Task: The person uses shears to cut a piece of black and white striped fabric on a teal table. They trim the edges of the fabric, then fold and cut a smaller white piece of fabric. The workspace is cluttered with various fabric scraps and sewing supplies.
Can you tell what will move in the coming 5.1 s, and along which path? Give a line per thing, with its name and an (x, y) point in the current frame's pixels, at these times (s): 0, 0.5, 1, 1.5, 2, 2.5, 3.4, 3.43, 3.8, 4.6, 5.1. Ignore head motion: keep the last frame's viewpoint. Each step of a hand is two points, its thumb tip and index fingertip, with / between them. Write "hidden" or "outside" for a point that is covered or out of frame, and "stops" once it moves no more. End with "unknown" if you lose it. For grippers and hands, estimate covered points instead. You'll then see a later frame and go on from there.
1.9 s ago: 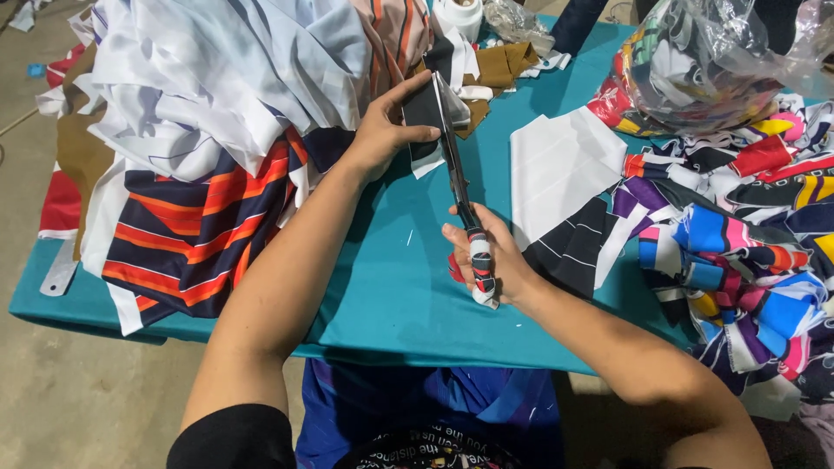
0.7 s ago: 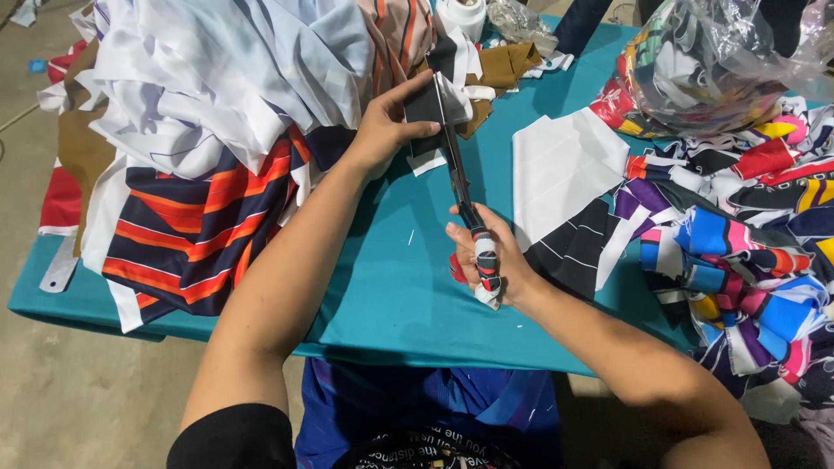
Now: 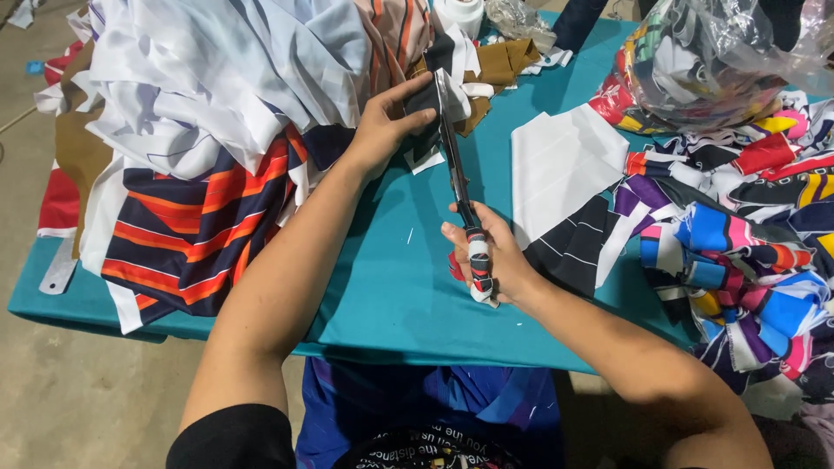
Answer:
black fabric strip with white edge: (427, 104) (428, 104) (430, 103) (433, 105) (435, 108) (432, 108) (410, 113) (410, 113) (410, 104) stops
left hand: (434, 117)/(431, 75) (442, 131)/(433, 72) (438, 119)/(435, 79) (443, 134)/(438, 75) (446, 137)/(442, 80) (432, 131)/(442, 83) (415, 107)/(405, 58) (415, 106)/(405, 58) (417, 109)/(402, 51) (423, 124)/(415, 62) (430, 127)/(422, 62)
right hand: (448, 226)/(450, 213) (452, 222)/(451, 211) (448, 224)/(450, 212) (454, 220)/(453, 211) (448, 220)/(451, 210) (454, 218)/(450, 210) (462, 243)/(437, 202) (463, 244)/(437, 201) (461, 246)/(437, 198) (455, 232)/(456, 236) (451, 244)/(444, 191)

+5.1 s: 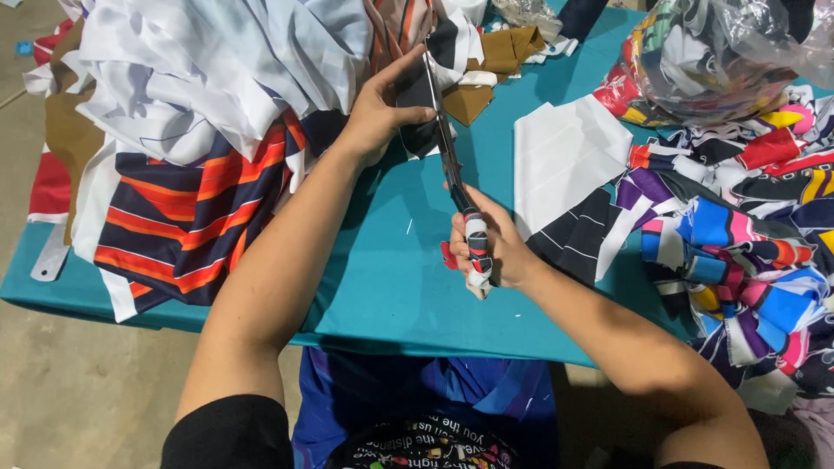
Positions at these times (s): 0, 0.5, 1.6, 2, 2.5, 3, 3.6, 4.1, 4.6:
left hand: (433, 117)/(425, 48) (434, 119)/(423, 50) (424, 95)/(430, 61) (431, 103)/(435, 63) (436, 93)/(435, 65) (436, 107)/(432, 60) (442, 113)/(433, 66) stops
right hand: (453, 237)/(446, 182) (457, 231)/(447, 183) (472, 206)/(447, 184) (487, 205)/(451, 183) (483, 206)/(449, 183) (466, 210)/(447, 183) (466, 221)/(449, 183) (458, 226)/(449, 183) (457, 217)/(448, 184)

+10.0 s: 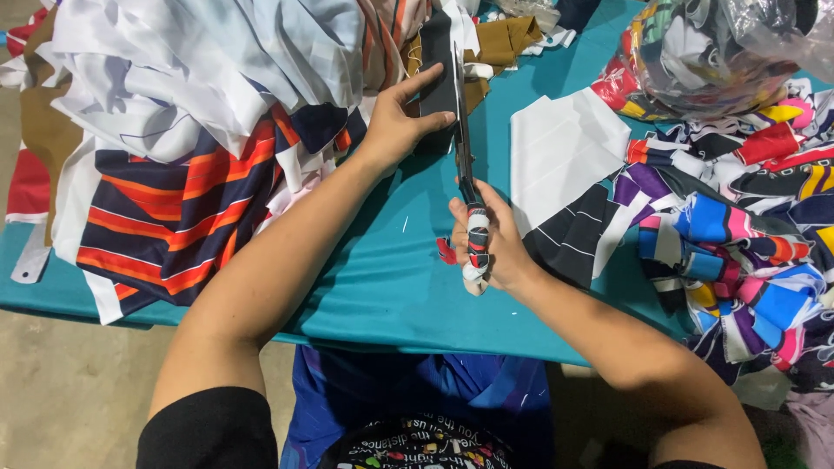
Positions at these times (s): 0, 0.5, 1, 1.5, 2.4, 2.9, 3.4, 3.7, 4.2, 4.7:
large shears with cloth-wrapped handles: (465, 169) (466, 169) (515, 163) (586, 114) (526, 129) (516, 129) (522, 123) (493, 140) (471, 166) (467, 176)
black fabric strip with white edge: (438, 89) (439, 88) (433, 81) (439, 91) (448, 118) (455, 116) (445, 130) (426, 108) stops
left hand: (453, 119)/(441, 65) (447, 104)/(444, 69) (429, 95)/(437, 72) (427, 115)/(463, 117) (440, 91)/(467, 75) (439, 128)/(470, 138) (433, 96)/(464, 91) (411, 65)/(415, 34) (410, 72)/(403, 21) (423, 87)/(418, 27)
right hand: (454, 204)/(455, 189) (455, 204)/(458, 189) (511, 214)/(512, 173) (590, 205)/(622, 113) (505, 170)/(508, 141) (507, 178)/(496, 146) (498, 176)/(500, 122) (486, 155)/(468, 233) (499, 214)/(458, 190) (481, 226)/(449, 198)

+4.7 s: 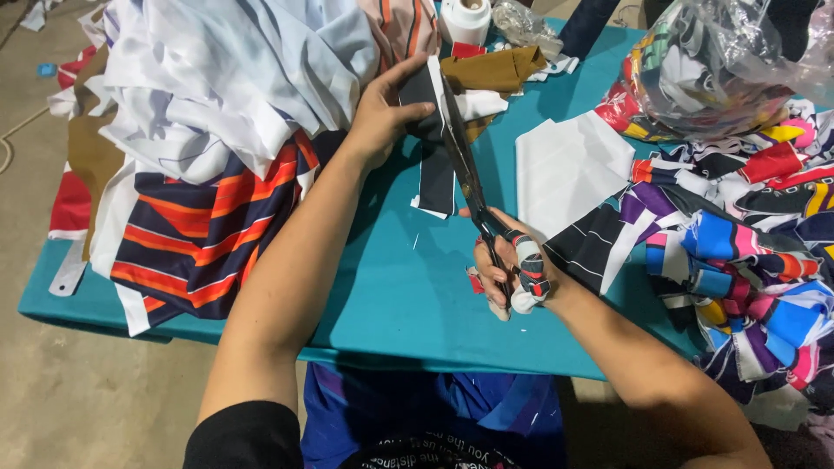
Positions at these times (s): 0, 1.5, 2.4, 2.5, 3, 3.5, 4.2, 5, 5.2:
left hand: (431, 111)/(427, 58) (462, 136)/(449, 64) (464, 139)/(453, 67) (460, 124)/(454, 70) (457, 129)/(449, 63) (459, 137)/(451, 66) (450, 125)/(445, 63) stops
right hand: (487, 240)/(456, 213) (481, 245)/(467, 210) (471, 243)/(465, 208) stops

